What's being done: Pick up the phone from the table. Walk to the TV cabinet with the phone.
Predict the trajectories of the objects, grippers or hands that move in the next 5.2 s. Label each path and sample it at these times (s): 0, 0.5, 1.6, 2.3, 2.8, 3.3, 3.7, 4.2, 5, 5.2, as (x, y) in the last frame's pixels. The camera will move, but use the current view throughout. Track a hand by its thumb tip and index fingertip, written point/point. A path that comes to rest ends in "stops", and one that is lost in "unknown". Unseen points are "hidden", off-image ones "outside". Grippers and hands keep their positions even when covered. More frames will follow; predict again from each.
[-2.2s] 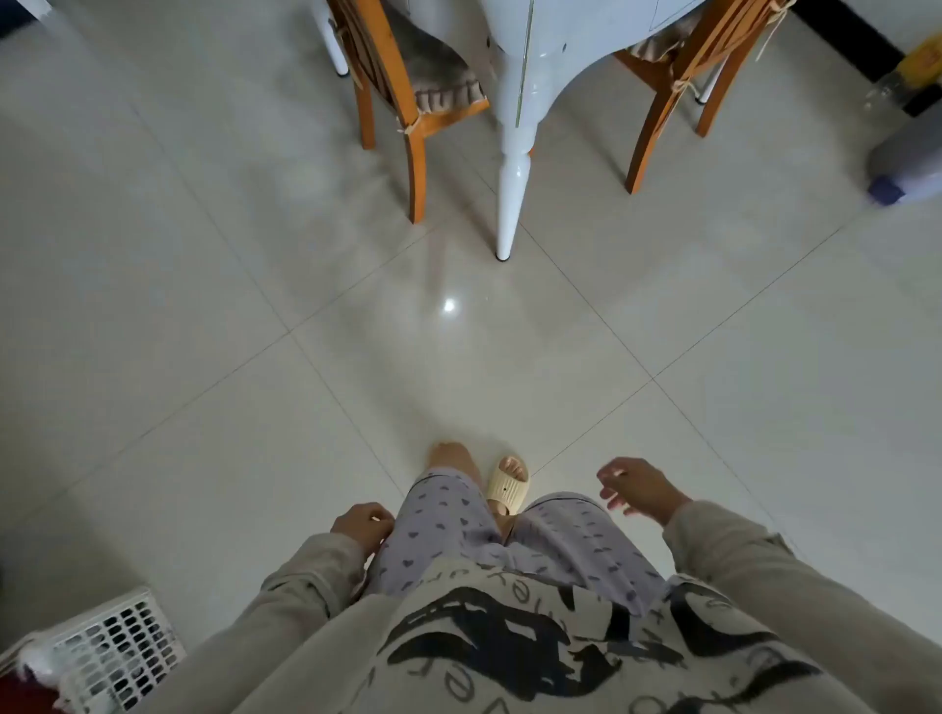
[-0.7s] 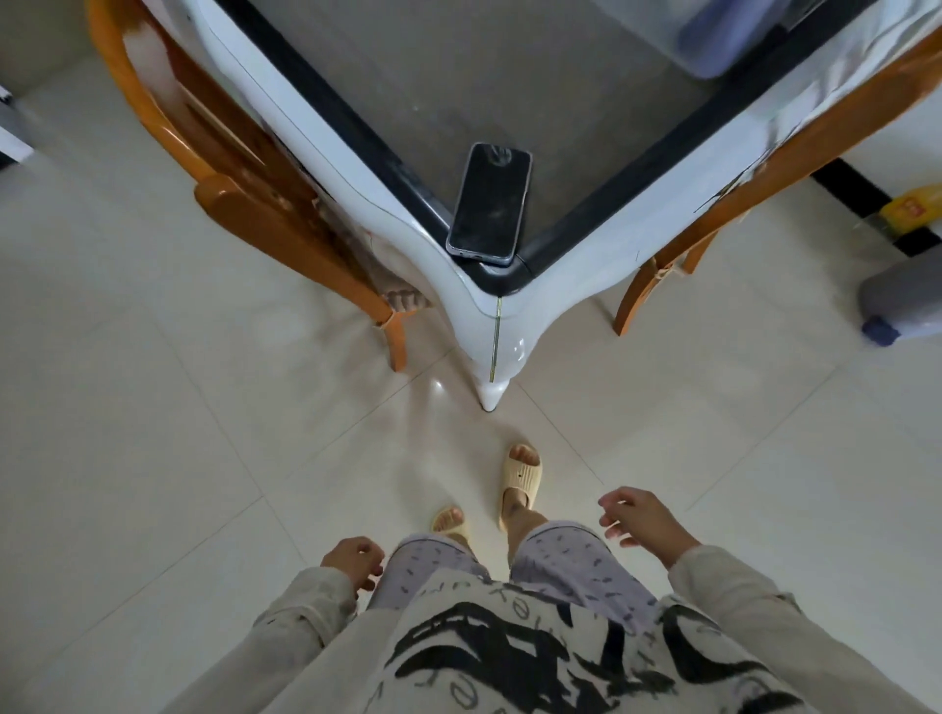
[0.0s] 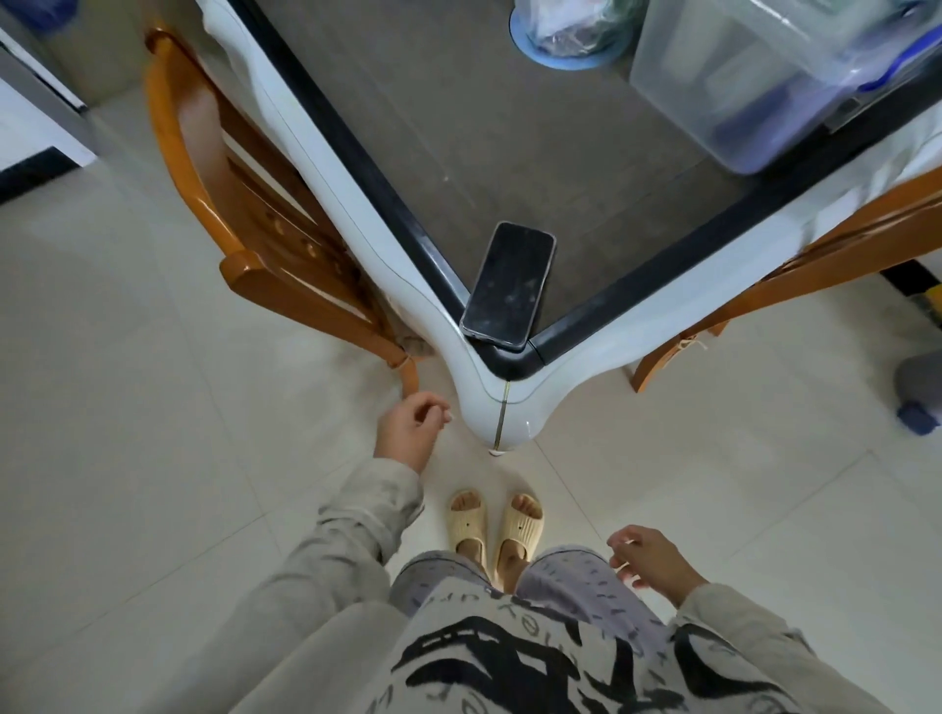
black smartphone: (509, 286) (514, 285) (377, 525) (399, 535) (555, 600) outside outside outside outside outside
left hand: (430, 414)/(446, 415) (525, 289)/(478, 267) (373, 535)/(372, 503) (396, 537)/(407, 513) (553, 606)/(559, 571) outside outside outside outside outside
right hand: (616, 546)/(608, 550) (639, 551)/(629, 553) (631, 554)/(621, 559) outside outside outside outside outside outside outside

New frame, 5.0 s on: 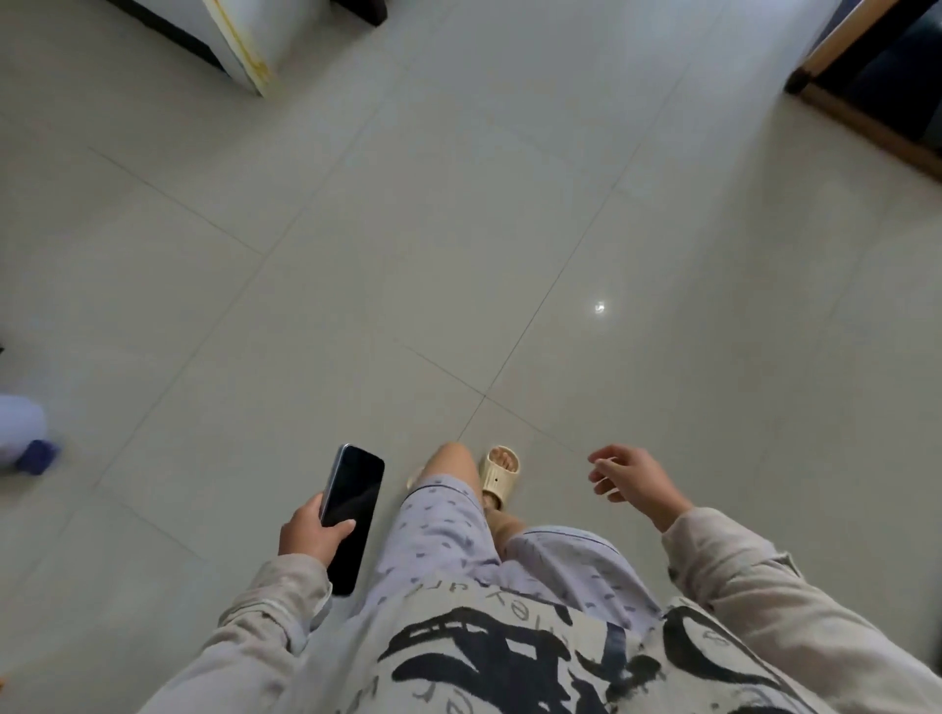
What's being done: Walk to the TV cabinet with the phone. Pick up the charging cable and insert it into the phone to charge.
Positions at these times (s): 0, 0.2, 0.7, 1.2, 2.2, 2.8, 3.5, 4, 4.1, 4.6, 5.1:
black smartphone: (347, 518) (359, 449) (382, 221) (389, 86) outside outside outside outside outside outside outside
left hand: (347, 523)/(336, 513) (358, 453)/(347, 447) (380, 218)/(369, 219) (390, 82)/(378, 88) outside outside outside outside outside outside outside
right hand: (600, 467)/(585, 468) (595, 380)/(581, 384) (614, 282)/(604, 294) (599, 90)/(591, 108) outside outside outside outside outside outside outside

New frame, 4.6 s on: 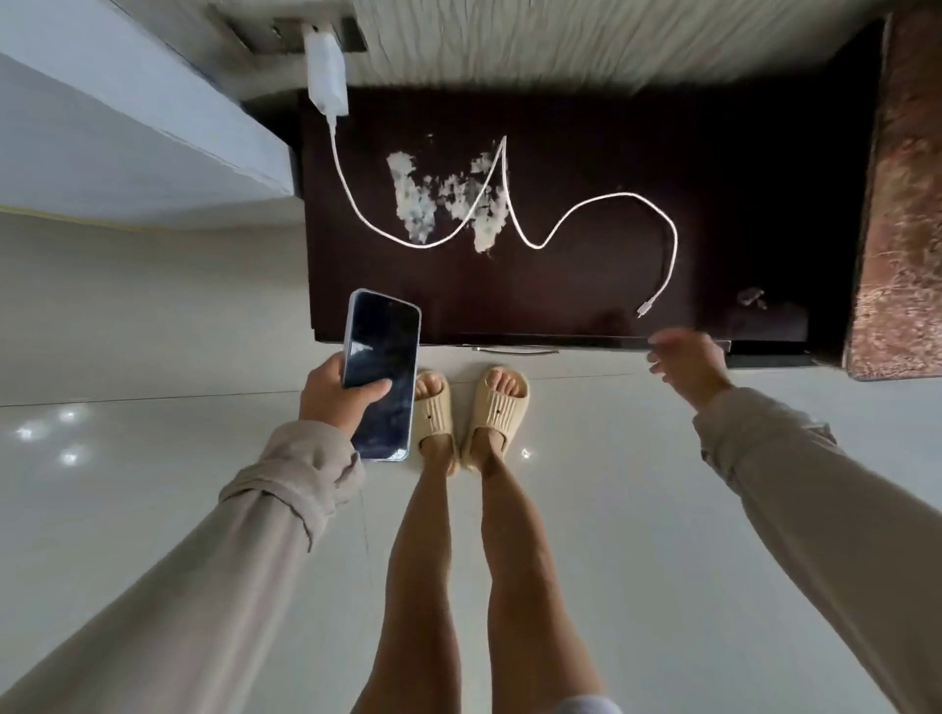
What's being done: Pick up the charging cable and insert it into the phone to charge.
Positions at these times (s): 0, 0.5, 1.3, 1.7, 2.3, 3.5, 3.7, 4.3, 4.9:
black smartphone: (380, 375) (416, 370) (374, 295) (369, 300) (381, 257) (424, 275) stops
white charging cable: (509, 206) (513, 206) (477, 182) (464, 193) (474, 215) (504, 313) (501, 311) (503, 314) (505, 319)
left hand: (385, 382)/(368, 367) (421, 374)/(411, 366) (371, 281)/(406, 307) (366, 286)/(406, 309) (383, 256)/(385, 263) (354, 238)/(411, 262) (351, 239)/(411, 263) (357, 242)/(414, 262) (361, 246)/(414, 263)
right hand: (661, 349)/(644, 347) (664, 311)/(657, 307) (471, 352)/(448, 375) (458, 348)/(445, 382) (469, 350)/(448, 381) (554, 379)/(536, 371) (544, 379)/(531, 367) (547, 384)/(534, 372) (571, 385)/(536, 377)

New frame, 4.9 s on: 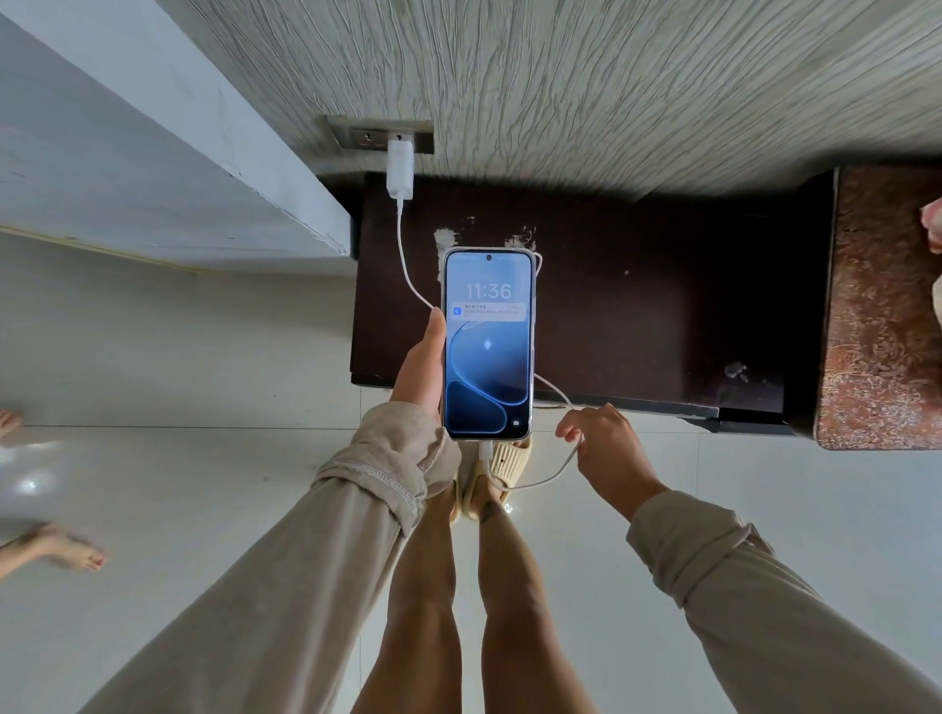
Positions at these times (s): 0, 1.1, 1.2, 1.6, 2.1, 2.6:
black smartphone: (487, 343) (491, 329) (491, 328) (481, 324) stops
white charging cable: (542, 378) (534, 342) (530, 339) (516, 326) stops
right hand: (591, 437)/(560, 429) (566, 384)/(556, 378) (563, 380)/(553, 374) (563, 374)/(553, 367) (550, 374)/(538, 370) (568, 388)/(557, 385)

